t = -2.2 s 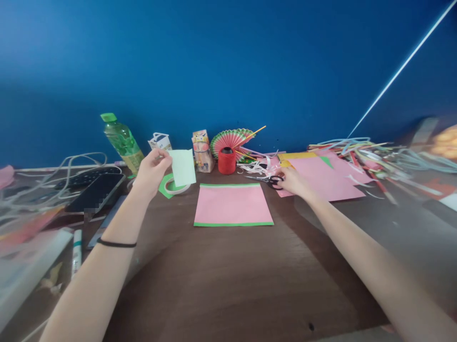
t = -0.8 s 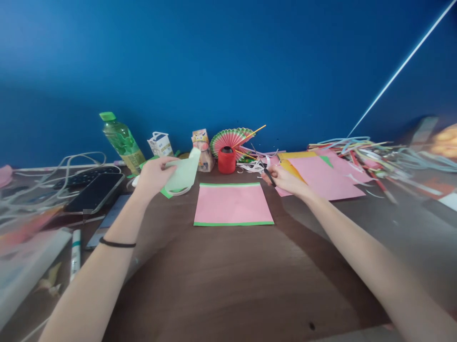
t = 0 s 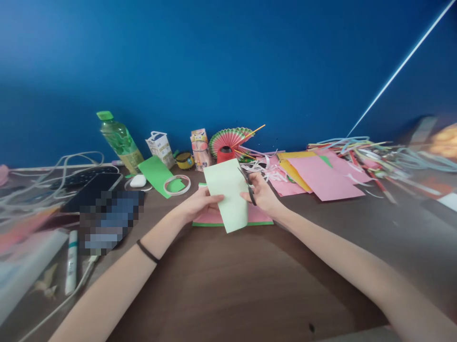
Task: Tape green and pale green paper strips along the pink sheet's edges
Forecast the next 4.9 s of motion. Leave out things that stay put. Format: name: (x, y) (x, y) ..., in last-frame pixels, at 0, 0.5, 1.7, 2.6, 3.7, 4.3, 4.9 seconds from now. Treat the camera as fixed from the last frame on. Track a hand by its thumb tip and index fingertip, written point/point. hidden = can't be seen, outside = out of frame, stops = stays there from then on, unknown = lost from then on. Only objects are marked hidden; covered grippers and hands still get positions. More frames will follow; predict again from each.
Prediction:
pale green paper sheet: (228, 194) (192, 158) (197, 159) (197, 159) (197, 160) (196, 160) (202, 160)
left hand: (227, 198)/(229, 192) (193, 170)/(192, 164) (196, 171)/(197, 166) (196, 171)/(199, 166) (196, 171)/(198, 166) (196, 170)/(198, 166) (201, 171)/(202, 165)
right hand: (240, 194)/(249, 181) (240, 198)/(248, 191) (240, 199)/(249, 194) stops

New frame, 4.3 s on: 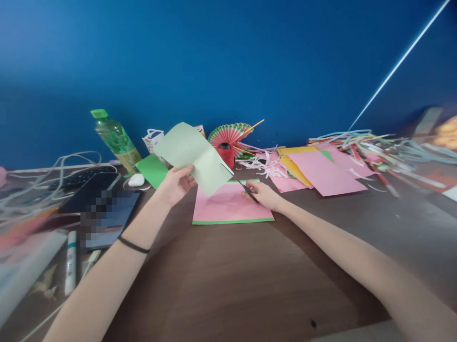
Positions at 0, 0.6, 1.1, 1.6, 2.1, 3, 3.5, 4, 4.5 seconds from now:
pale green paper sheet: (193, 158) (199, 157) (208, 161) (208, 161) (207, 161) (209, 162) (207, 161) (218, 172) (219, 174)
left hand: (194, 168)/(195, 163) (198, 169)/(199, 163) (208, 172)/(210, 166) (208, 171)/(211, 165) (208, 172)/(211, 165) (207, 169)/(210, 165) (207, 170)/(210, 164) (217, 177)/(219, 174) (219, 179)/(222, 177)

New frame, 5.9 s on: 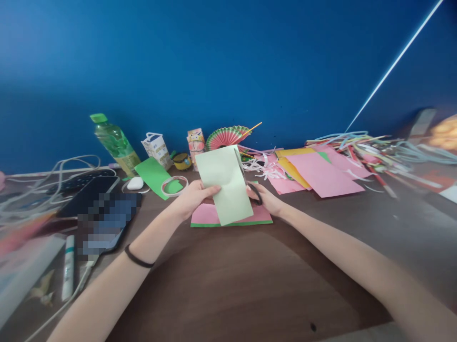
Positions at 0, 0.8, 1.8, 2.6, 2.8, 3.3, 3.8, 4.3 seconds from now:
pale green paper sheet: (225, 184) (226, 186) (226, 188) (226, 189) (224, 186) (207, 175) (220, 182) (219, 181)
long pale green paper strip: hidden hidden hidden hidden (240, 164) (231, 184) (221, 206) (221, 206)
left hand: (223, 188)/(227, 187) (226, 190)/(229, 190) (226, 192)/(229, 191) (227, 193)/(230, 193) (221, 187)/(223, 186) (207, 177)/(210, 177) (231, 190)/(234, 184) (219, 182)/(220, 180)
right hand: (244, 188)/(246, 194) (242, 186)/(243, 190) (242, 186)/(248, 192) (242, 185)/(252, 192) (244, 181)/(253, 189) (240, 189)/(249, 180) (236, 197)/(244, 186) (237, 191)/(244, 189)

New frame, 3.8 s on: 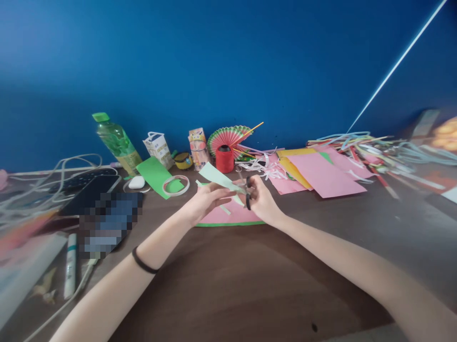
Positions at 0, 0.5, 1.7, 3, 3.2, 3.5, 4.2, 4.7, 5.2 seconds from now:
pale green paper sheet: (221, 181) (220, 181) (218, 177) (216, 177) (216, 176) (215, 177) (197, 167) (205, 186) (206, 189)
black-handled scissors: (246, 190) (252, 179) (243, 192) (241, 189) (241, 189) (241, 189) (243, 188) (242, 196) (240, 198)
left hand: (232, 190)/(235, 184) (220, 182)/(221, 180) (217, 178)/(218, 175) (217, 178)/(219, 176) (217, 178)/(219, 176) (217, 178)/(219, 176) (198, 168)/(196, 163) (206, 180)/(203, 179) (207, 185)/(205, 183)
right hand: (237, 197)/(245, 186) (238, 191)/(245, 189) (238, 198)/(245, 202) (236, 197)/(246, 203) (235, 197)/(246, 203) (234, 199)/(247, 204) (240, 200)/(253, 201) (241, 207)/(254, 204) (240, 212)/(253, 207)

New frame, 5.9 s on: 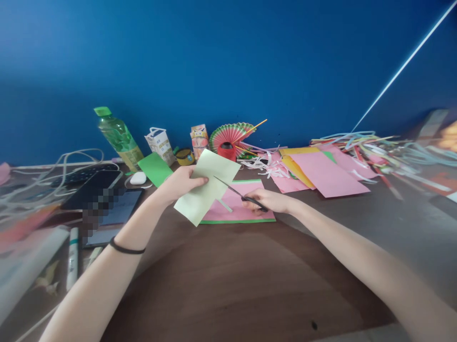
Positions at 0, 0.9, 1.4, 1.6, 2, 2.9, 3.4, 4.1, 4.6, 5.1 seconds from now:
pale green paper sheet: (207, 186) (203, 181) (180, 181) (176, 184) (174, 188) stops
black-handled scissors: (242, 196) (246, 194) (251, 186) (256, 183) (259, 183) (270, 183) (269, 174) stops
pink sheet with green edges: (234, 202) (234, 202) (235, 202) (241, 200) (241, 201) (241, 201) (241, 201) (242, 198) (239, 192) (235, 192)
long pale green paper strip: (221, 202) (221, 202) (221, 202) (221, 202) (221, 202) (227, 197) (225, 196) (228, 195) (233, 221) (229, 219)
left hand: (207, 182)/(207, 180) (204, 178)/(202, 174) (183, 183)/(176, 168) (176, 183)/(169, 163) (192, 178)/(196, 169) (207, 196)/(211, 197) (212, 200)/(213, 199) (211, 197)/(212, 199) (224, 217)/(222, 221) (221, 215)/(219, 220)
right hand: (242, 210)/(255, 205) (242, 207)/(251, 204) (256, 193)/(254, 182) (261, 191)/(259, 180) (265, 190)/(263, 181) (272, 186)/(273, 182) (241, 213)/(227, 218) (256, 195)/(254, 193) (254, 184)/(250, 180) (248, 186)/(241, 181)

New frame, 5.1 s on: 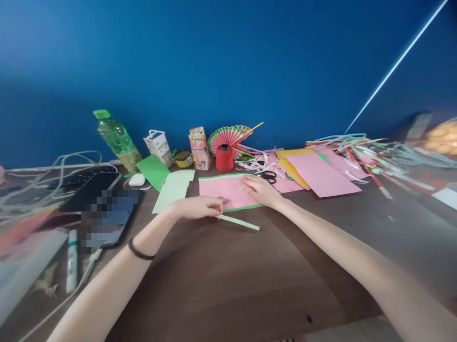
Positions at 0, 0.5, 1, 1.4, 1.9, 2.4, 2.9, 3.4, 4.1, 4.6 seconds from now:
long pale green paper strip: (228, 219) (222, 211) (223, 207) (216, 212) (215, 214) (223, 213) stops
short pale green paper strip: (244, 188) (244, 188) (241, 179) (239, 182) (240, 182) (255, 197) (262, 204) (261, 208) stops
left hand: (219, 216)/(218, 220) (214, 208)/(213, 213) (216, 206)/(215, 211) (210, 213)/(207, 218) (214, 215)/(204, 211) (224, 213)/(210, 210) (220, 209)/(210, 208) stops
right hand: (246, 187)/(239, 182) (241, 181)/(237, 176) (243, 180)/(238, 179) (238, 185)/(239, 182) (240, 184)/(242, 184) (257, 196)/(255, 193) (264, 205)/(264, 200) (262, 211)/(266, 203) (257, 210)/(266, 203) (256, 211)/(264, 205)

